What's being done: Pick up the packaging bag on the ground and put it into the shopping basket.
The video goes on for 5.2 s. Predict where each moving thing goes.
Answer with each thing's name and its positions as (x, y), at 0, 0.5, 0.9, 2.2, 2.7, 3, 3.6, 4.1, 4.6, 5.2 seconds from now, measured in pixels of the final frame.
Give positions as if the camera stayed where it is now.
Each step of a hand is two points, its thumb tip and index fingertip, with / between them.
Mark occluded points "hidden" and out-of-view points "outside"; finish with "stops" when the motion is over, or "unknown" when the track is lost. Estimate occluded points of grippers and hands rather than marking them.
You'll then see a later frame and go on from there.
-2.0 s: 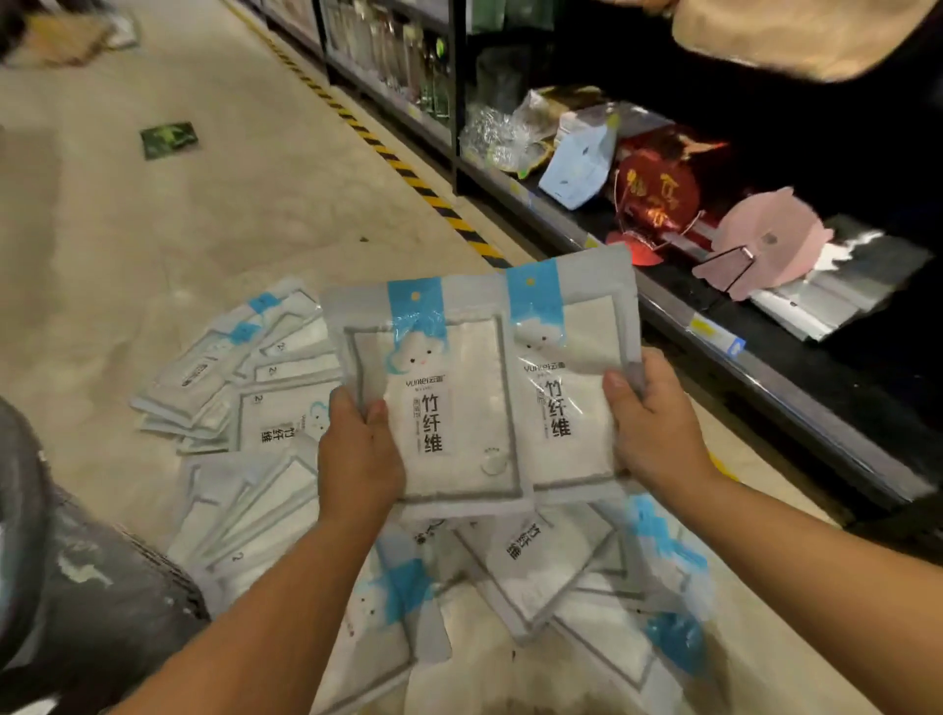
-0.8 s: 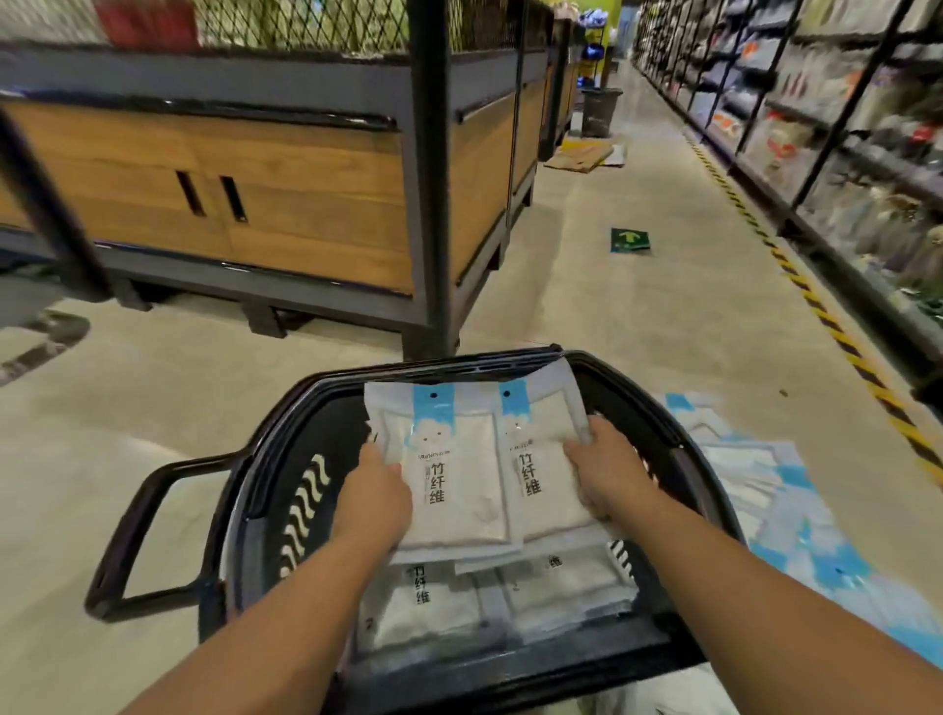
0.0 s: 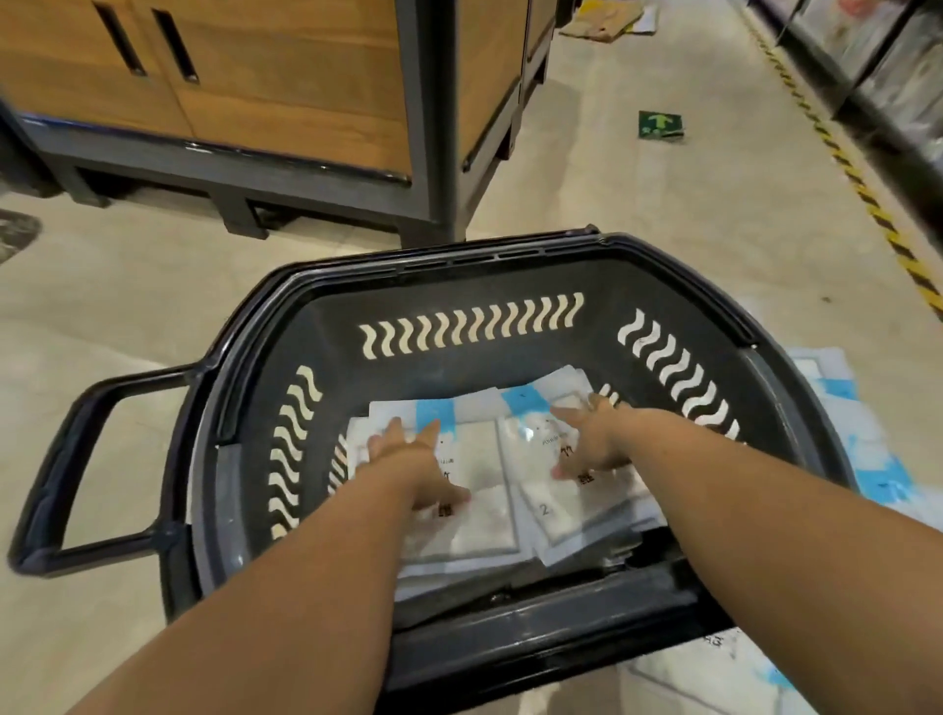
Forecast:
white and blue cloth packet: (567, 469) (563, 463) (606, 461) stops
white and blue cloth packet: (722, 666) (722, 666) (722, 666) (722, 666) outside outside (877, 691) (846, 684) (919, 685) outside
left hand: (454, 499)/(429, 414) (456, 554)/(458, 445) (471, 420)/(447, 387) outside outside outside (882, 668)/(876, 661) (835, 652)/(838, 639) (880, 637)/(882, 640) outside
right hand: (558, 473)/(559, 396) (563, 508)/(543, 418) (583, 392)/(581, 356) outside outside outside outside outside outside outside

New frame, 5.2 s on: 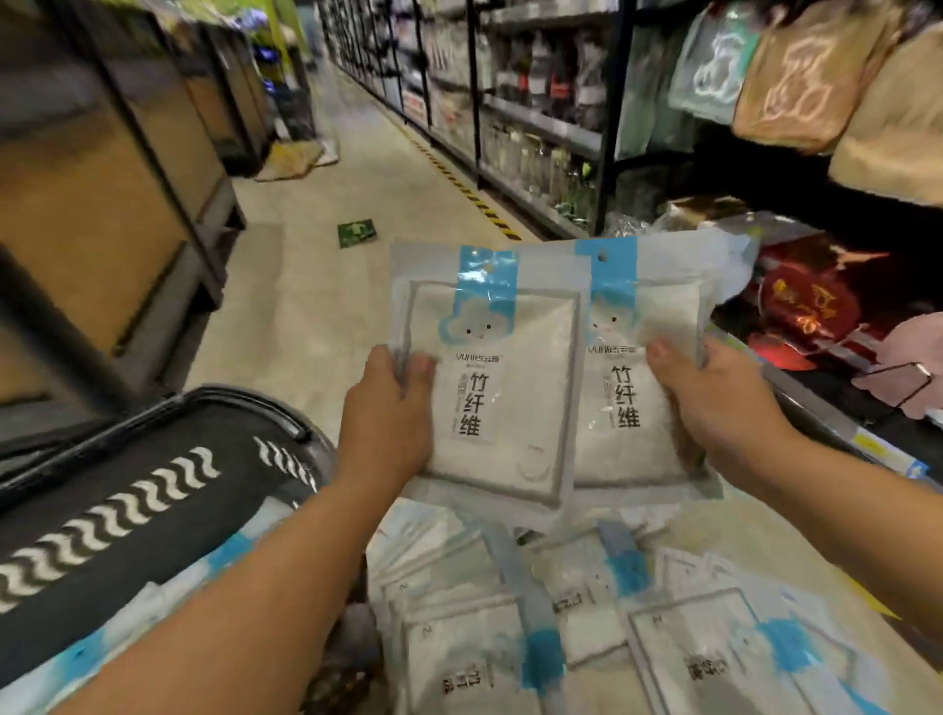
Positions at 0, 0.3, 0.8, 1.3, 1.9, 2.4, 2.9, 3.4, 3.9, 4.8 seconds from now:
white and blue cloth packet: (483, 383) (243, 359) (67, 547) (148, 603) (145, 695) outside outside stops
white and blue cloth packet: (634, 376) (428, 315) (173, 463) (234, 538) (251, 585) (236, 604) (243, 602) (262, 598) stops
left hand: (413, 347)/(398, 375) (148, 330)/(140, 368) outside (5, 637)/outside outside outside/(109, 654) outside/(88, 661) (68, 653)/(27, 624) outside/(39, 640) (230, 484)/(208, 437)
right hand: (644, 335)/(634, 352) (442, 278)/(438, 290) (178, 425)/(174, 418) (207, 512)/(214, 513) (238, 562)/(249, 485) (231, 666)/(186, 581) (234, 660)/(196, 578) (194, 573)/(183, 518) (237, 627)/(264, 538) (379, 406)/(377, 355)

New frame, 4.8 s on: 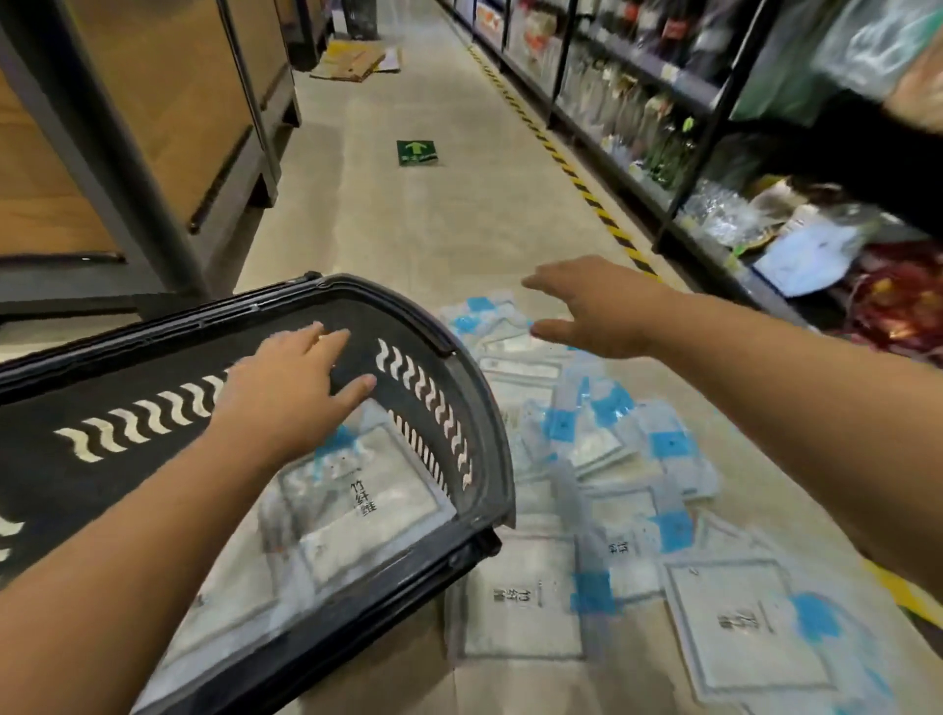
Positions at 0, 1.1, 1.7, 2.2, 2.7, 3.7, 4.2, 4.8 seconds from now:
white and blue cloth packet: (751, 627) (751, 627) (739, 624) (686, 581) (668, 594) (718, 319) (405, 267) (167, 529)
white and blue cloth packet: hidden outside outside (800, 658) (769, 638) (869, 337) (564, 257) (328, 459)
left hand: (370, 375)/(340, 327) (734, 595)/(726, 535) (710, 619)/(688, 554) (658, 573)/(639, 564) (640, 583)/(618, 574) (642, 326)/(631, 323) (334, 296)/(323, 298) (117, 547)/(77, 553)
right hand: (522, 327)/(516, 277) (849, 681)/(873, 630) outside/(855, 656) (775, 690)/(814, 633) (779, 677)/(818, 679) (870, 347)/(879, 320) (581, 272)/(574, 257) (321, 446)/(329, 436)

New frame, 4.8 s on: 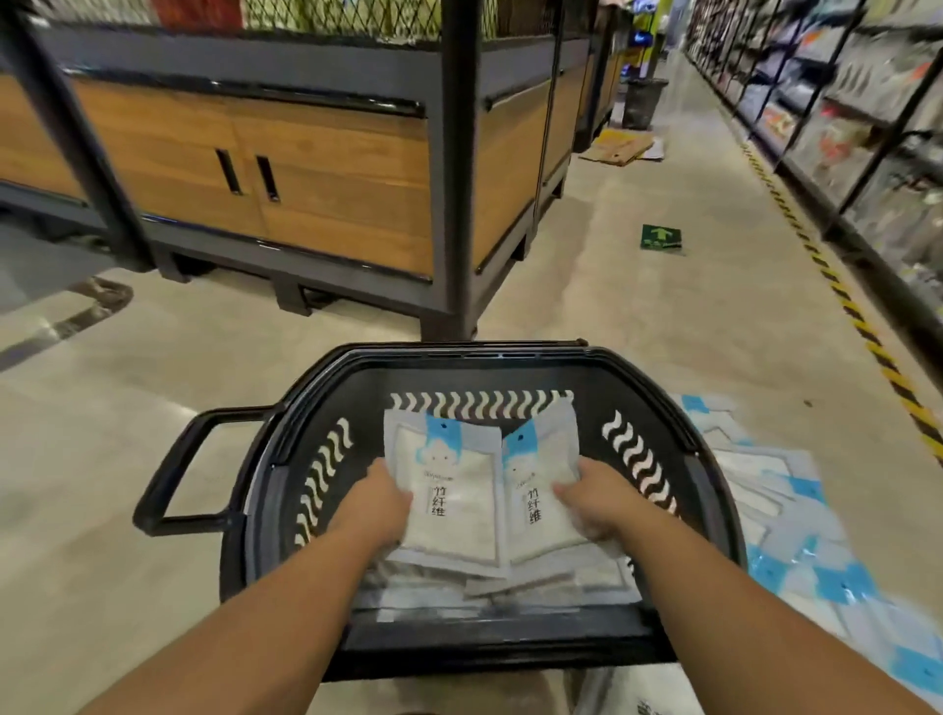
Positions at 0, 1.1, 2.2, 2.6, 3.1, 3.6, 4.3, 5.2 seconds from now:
white and blue cloth packet: (445, 494) (422, 535) (629, 563) stops
white and blue cloth packet: (545, 494) (549, 536) (575, 536) stops
white and blue cloth packet: outside outside outside outside outside outside outside (902, 692)
left hand: (405, 489)/(381, 480) (427, 587)/(423, 511) (891, 530)/(868, 466) outside outside/(791, 684) outside/(724, 673) outside/(716, 712) (850, 630)/(836, 616)
right hand: (554, 483)/(557, 476) (561, 555)/(554, 507) outside outside outside outside outside outside

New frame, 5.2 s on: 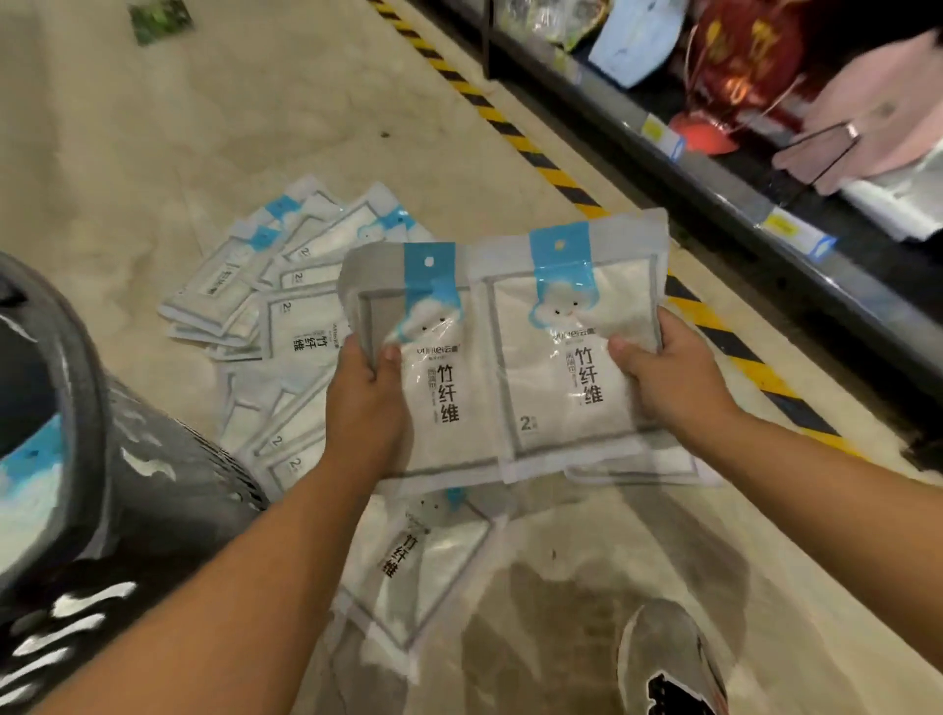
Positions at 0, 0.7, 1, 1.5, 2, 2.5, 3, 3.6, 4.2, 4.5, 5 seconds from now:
white and blue cloth packet: (427, 369) outside outside outside outside outside outside stops
white and blue cloth packet: (575, 351) outside outside outside (10, 558) (22, 554) (49, 529) stops
white and blue cloth packet: (410, 560) (410, 560) (410, 560) (410, 560) (410, 560) (410, 560) (410, 560) (410, 560) (410, 560) (425, 543) (427, 562)
white and blue cloth packet: (641, 464) (641, 464) (641, 464) (641, 464) (641, 464) (641, 464) (641, 464) (641, 464) (641, 464) (631, 421) (607, 496)
left hand: (389, 344)/(385, 337) outside outside outside outside outside outside (124, 232)/(82, 169) (440, 418)/(426, 370) (418, 507)/(390, 444) (424, 561)/(375, 524)
right hand: (608, 341)/(608, 325) (4, 45)/outside outside outside/(17, 437) (2, 620)/outside (28, 627)/outside outside (377, 195)/(360, 130) (637, 366)/(631, 323) (624, 452)/(618, 410) (607, 540)/(630, 554)

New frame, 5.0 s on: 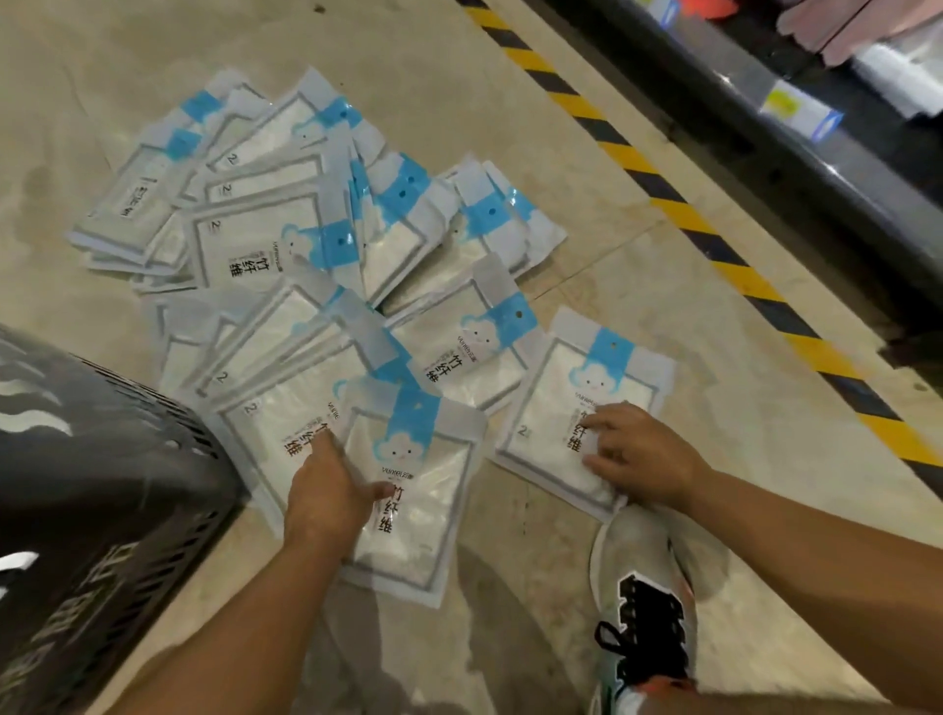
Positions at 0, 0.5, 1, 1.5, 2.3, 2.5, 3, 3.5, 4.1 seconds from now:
white and blue cloth packet: (401, 489) (420, 467) (419, 456) (422, 438) outside outside outside outside outside
white and blue cloth packet: (582, 413) (584, 400) (580, 395) (560, 394) outside hidden outside outside outside
left hand: (397, 489)/(341, 457) (410, 467)/(360, 437) (386, 449)/(381, 437) (373, 416)/(370, 430) outside outside outside outside outside
right hand: (582, 456)/(605, 468) (593, 429)/(652, 397) (590, 415)/(605, 394) (593, 375)/(585, 375) outside outside outside outside outside

